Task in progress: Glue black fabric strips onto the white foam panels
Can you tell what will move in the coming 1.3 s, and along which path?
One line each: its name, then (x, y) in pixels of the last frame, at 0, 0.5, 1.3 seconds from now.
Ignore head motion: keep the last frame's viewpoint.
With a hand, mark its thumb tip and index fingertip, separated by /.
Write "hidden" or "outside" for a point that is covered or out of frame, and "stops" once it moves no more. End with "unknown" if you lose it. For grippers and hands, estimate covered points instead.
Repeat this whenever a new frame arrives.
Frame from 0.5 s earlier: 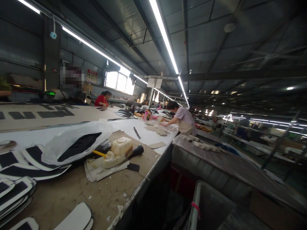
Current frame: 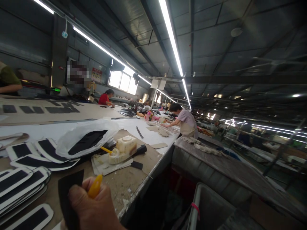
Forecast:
yellow glue brush: (95, 187) outside outside
black fabric strip: (70, 195) outside outside
right hand: (70, 188)/(77, 191) outside outside

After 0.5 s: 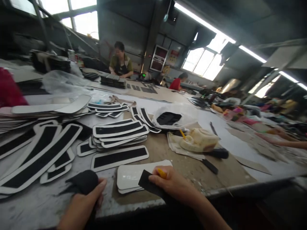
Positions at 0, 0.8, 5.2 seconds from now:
yellow glue brush: (162, 173) (130, 166) (179, 169)
bunch of black fabric strips: (84, 183) (102, 168) (100, 177)
black fabric strip: (158, 190) (143, 180) (143, 177)
left hand: (106, 178)/(105, 188) (121, 173)/(117, 187) (107, 195)/(117, 180)
right hand: (151, 178)/(159, 184) (125, 174)/(131, 174) (173, 167)/(173, 169)

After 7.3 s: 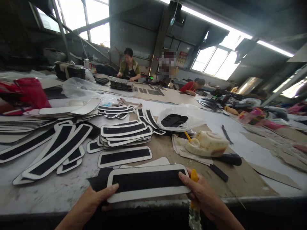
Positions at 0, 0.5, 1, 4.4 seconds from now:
yellow glue brush: (194, 199) (187, 191) (187, 181) (165, 163)
bunch of black fabric strips: (99, 182) (95, 178) (92, 175) (102, 173)
white foam panel: (149, 182) (140, 179) (143, 175) (128, 134)
black fabric strip: (149, 181) (140, 178) (143, 174) (128, 134)
white foam panel: (150, 164) (150, 164) (150, 164) (137, 166)
right hand: (180, 172)/(181, 179) (181, 162)/(179, 173) (170, 167)/(176, 175) (179, 139)/(170, 152)

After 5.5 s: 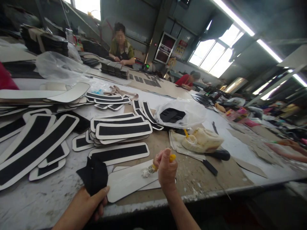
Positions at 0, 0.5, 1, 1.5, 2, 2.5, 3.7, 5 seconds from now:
yellow glue brush: (157, 165) (175, 160) (162, 165) (198, 173) (142, 210) (185, 208) (127, 169) (163, 166)
bunch of black fabric strips: (94, 176) (90, 179) (85, 181) (79, 184) (96, 212) (69, 219) (96, 167) (100, 166)
white foam panel: (135, 179) (138, 179) (141, 179) (145, 179) stops
black fabric strip: hidden hidden hidden hidden (125, 194) (184, 198) (142, 186) (138, 178)
right hand: (167, 149)/(160, 161) (178, 148)/(173, 158) (179, 146)/(169, 157) (196, 154)/(189, 166) (119, 198)/(124, 201) (174, 172)/(171, 177) (124, 178)/(134, 176) (159, 171)/(162, 172)

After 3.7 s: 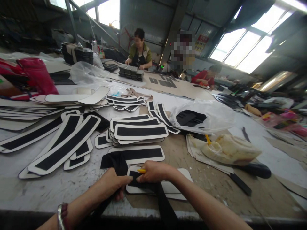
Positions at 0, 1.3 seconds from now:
yellow glue brush: (142, 171) (180, 173)
black fabric strip: (158, 192) (153, 182)
right hand: (140, 180)/(149, 180) (175, 178)/(178, 179)

